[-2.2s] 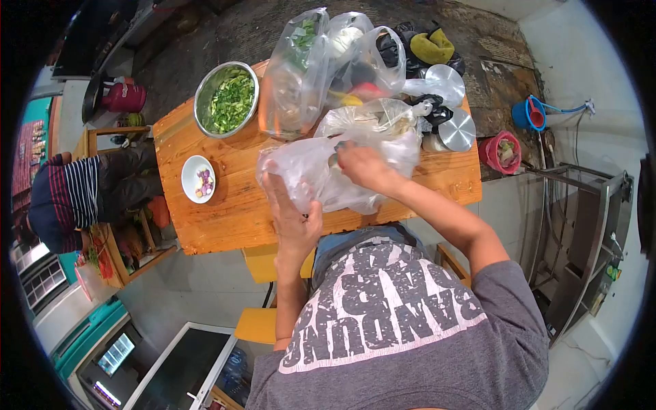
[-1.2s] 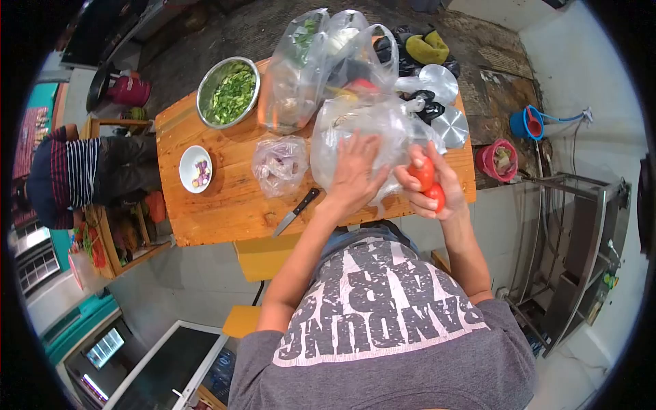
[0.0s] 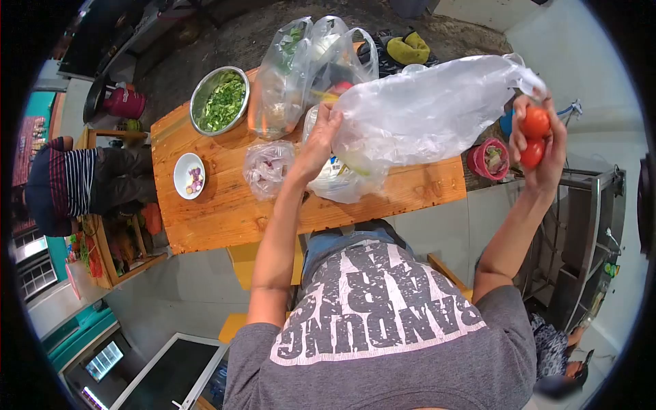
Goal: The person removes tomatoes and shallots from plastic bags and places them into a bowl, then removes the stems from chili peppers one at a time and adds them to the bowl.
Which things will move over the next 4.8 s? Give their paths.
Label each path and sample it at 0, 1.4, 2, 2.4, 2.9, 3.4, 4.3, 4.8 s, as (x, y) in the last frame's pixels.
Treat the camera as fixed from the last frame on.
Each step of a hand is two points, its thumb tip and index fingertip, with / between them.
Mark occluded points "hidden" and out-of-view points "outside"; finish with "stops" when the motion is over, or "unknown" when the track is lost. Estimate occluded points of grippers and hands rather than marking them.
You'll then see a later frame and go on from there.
red tomato: (534, 121) (249, 310) (196, 282) (252, 133) (261, 149) (304, 229) hidden hidden
red tomato: (532, 152) (315, 292) (257, 282) (288, 147) (295, 160) (333, 239) hidden hidden
large translucent plastic bag: (420, 115) (235, 164) (181, 174) (225, 186) (231, 194) (238, 215) (235, 237) (242, 259)
left hand: (341, 112)/(346, 104) (302, 233)/(256, 220) (229, 186)/(186, 181) (202, 202)/(198, 193) (207, 206)/(203, 197) (200, 214)/(200, 208) (183, 246)/(182, 237) (200, 275)/(197, 267)
right hand: (554, 110)/(528, 86) (217, 303)/(195, 249) (180, 283)/(174, 260) (237, 115)/(235, 105) (248, 135)/(247, 117) (298, 234)/(283, 220) (252, 218)/(259, 218) (209, 173)/(208, 173)

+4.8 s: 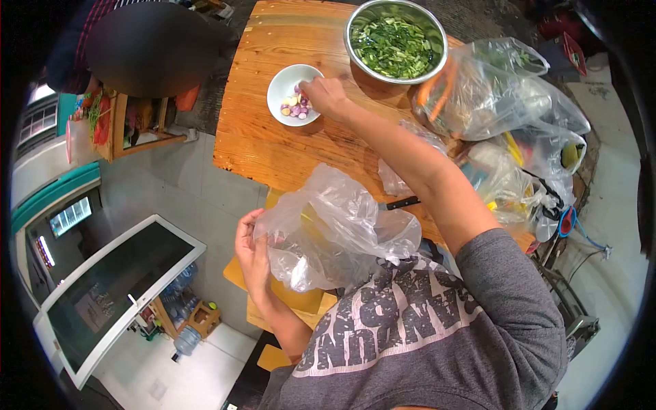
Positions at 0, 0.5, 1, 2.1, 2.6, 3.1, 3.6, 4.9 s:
large translucent plastic bag: (326, 231) (348, 219) (353, 180) (365, 177) (356, 179) (345, 194) (325, 201) (409, 175)
left hand: (265, 227)/(260, 212) (283, 218)/(276, 198) (300, 188)/(296, 168) (311, 193)/(304, 158) (301, 213)/(315, 177) (314, 219)/(297, 166) (295, 227)/(269, 178) (372, 202)/(383, 143)
right hand: (307, 93)/(304, 93) (292, 83)/(289, 73) (328, 203)/(327, 197) (398, 206)/(389, 202) (348, 173)/(337, 162) (348, 212)/(332, 198) (434, 184)/(437, 134) (399, 187)/(397, 165)

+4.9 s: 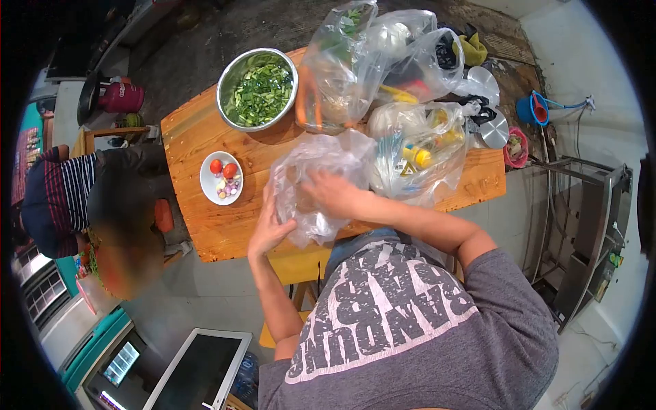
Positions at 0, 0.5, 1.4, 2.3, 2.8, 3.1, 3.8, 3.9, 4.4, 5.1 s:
large translucent plastic bag: (320, 184) (304, 196) (321, 198) stops
clear bag of carrots and greens: (338, 72) (338, 72) (338, 79) (332, 87) (337, 90) (335, 96) (330, 93) (327, 92) (330, 97) (331, 99)
left hand: (296, 224)/(278, 177) (271, 199)/(259, 191) (304, 129)/(311, 116) (296, 128)/(302, 111) (316, 153)/(326, 138) (311, 160)/(312, 149) (306, 119)/(293, 119) (315, 110)/(291, 113) (337, 129)/(307, 118) (333, 131)/(305, 128)
right hand: (320, 198)/(305, 183) (344, 74)/(336, 52) (352, 122)/(343, 117) (325, 87)/(323, 86) (344, 162)/(343, 155) (350, 127)/(357, 129) (320, 91)/(317, 86) (320, 90)/(314, 84) (314, 80)/(316, 78) (312, 77)/(315, 75)

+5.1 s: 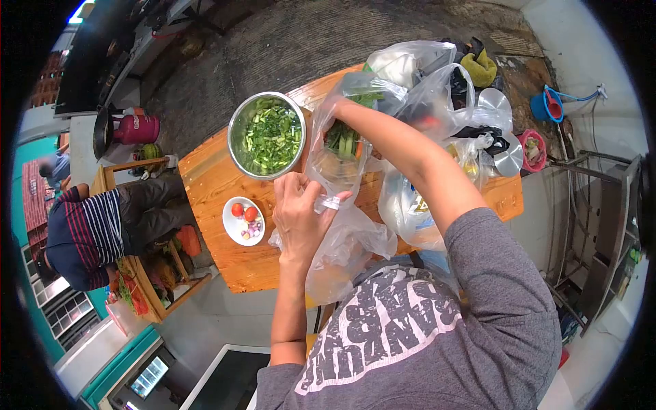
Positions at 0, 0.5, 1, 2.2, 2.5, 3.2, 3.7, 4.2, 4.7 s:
large translucent plastic bag: (343, 249) (343, 249) (343, 249) (343, 249) (343, 249) (343, 249) (329, 233) (360, 211) (351, 203)
clear bag of red chilies: hidden hidden hidden (371, 134) (419, 139) (497, 240) (509, 260) (491, 272) (469, 259)
left hand: (345, 195)/(317, 196) (342, 193)/(316, 194) (339, 198)/(334, 188) (350, 189)/(349, 173) (334, 155)/(344, 148) (334, 285)/(337, 255) (322, 252)/(326, 232) (371, 231)/(361, 207) (355, 216)/(360, 207)
right hand: (322, 116)/(325, 113) (319, 126)/(321, 123) (332, 140)/(335, 135) (395, 116)/(388, 126) (487, 119)/(469, 116) (534, 190)/(525, 192) (548, 227)/(540, 230) (527, 243)/(521, 251) (508, 231)/(501, 241)

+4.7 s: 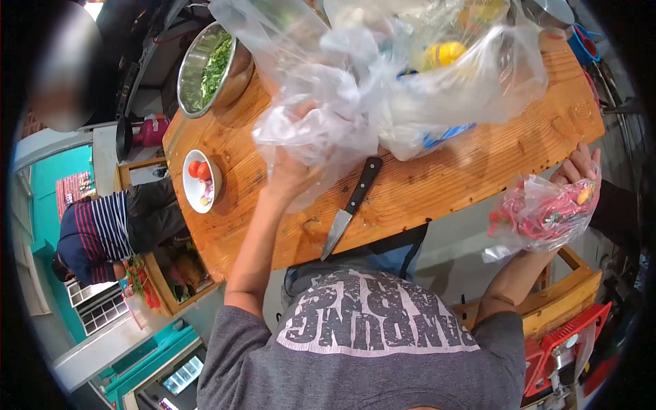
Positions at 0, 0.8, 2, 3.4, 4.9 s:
large translucent plastic bag: (316, 123) (262, 129) (313, 147) stops
clear bag of red chilies: (541, 212) (370, 229) (320, 251) (314, 270) (317, 247)
left hand: (329, 147)/(328, 126) (250, 147)/(239, 124) (277, 261)/(271, 255) (255, 292)/(264, 260) (310, 267)/(288, 238)
right hand: (593, 149)/(588, 167) (430, 223)/(404, 221) (362, 252)/(356, 249) (351, 266)/(352, 257) (332, 266)/(306, 234)

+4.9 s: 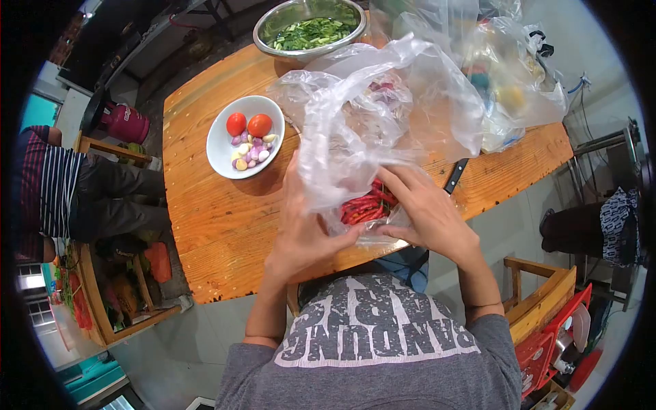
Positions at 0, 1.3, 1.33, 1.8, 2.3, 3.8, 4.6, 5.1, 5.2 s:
large translucent plastic bag: (379, 115) (379, 94) (378, 94) (379, 103) stops
red chili pepper: hidden hidden hidden hidden hidden (348, 208) (352, 228) (350, 211) (345, 213)
left hand: (357, 227)/(348, 185) (328, 94)/(362, 79) (326, 93)/(356, 75) (332, 100)/(362, 85) (353, 212)/(365, 175) (349, 214)/(351, 205) (353, 237)/(351, 229) (350, 221)/(350, 211) (338, 213)/(339, 204)
right hand: (384, 223)/(380, 174) (411, 117)/(387, 60) (411, 121)/(389, 61) (424, 116)/(406, 87) (394, 202)/(394, 185) (372, 211)/(369, 199) (372, 240)/(373, 230) (366, 239)/(363, 229) (371, 232)/(369, 222)

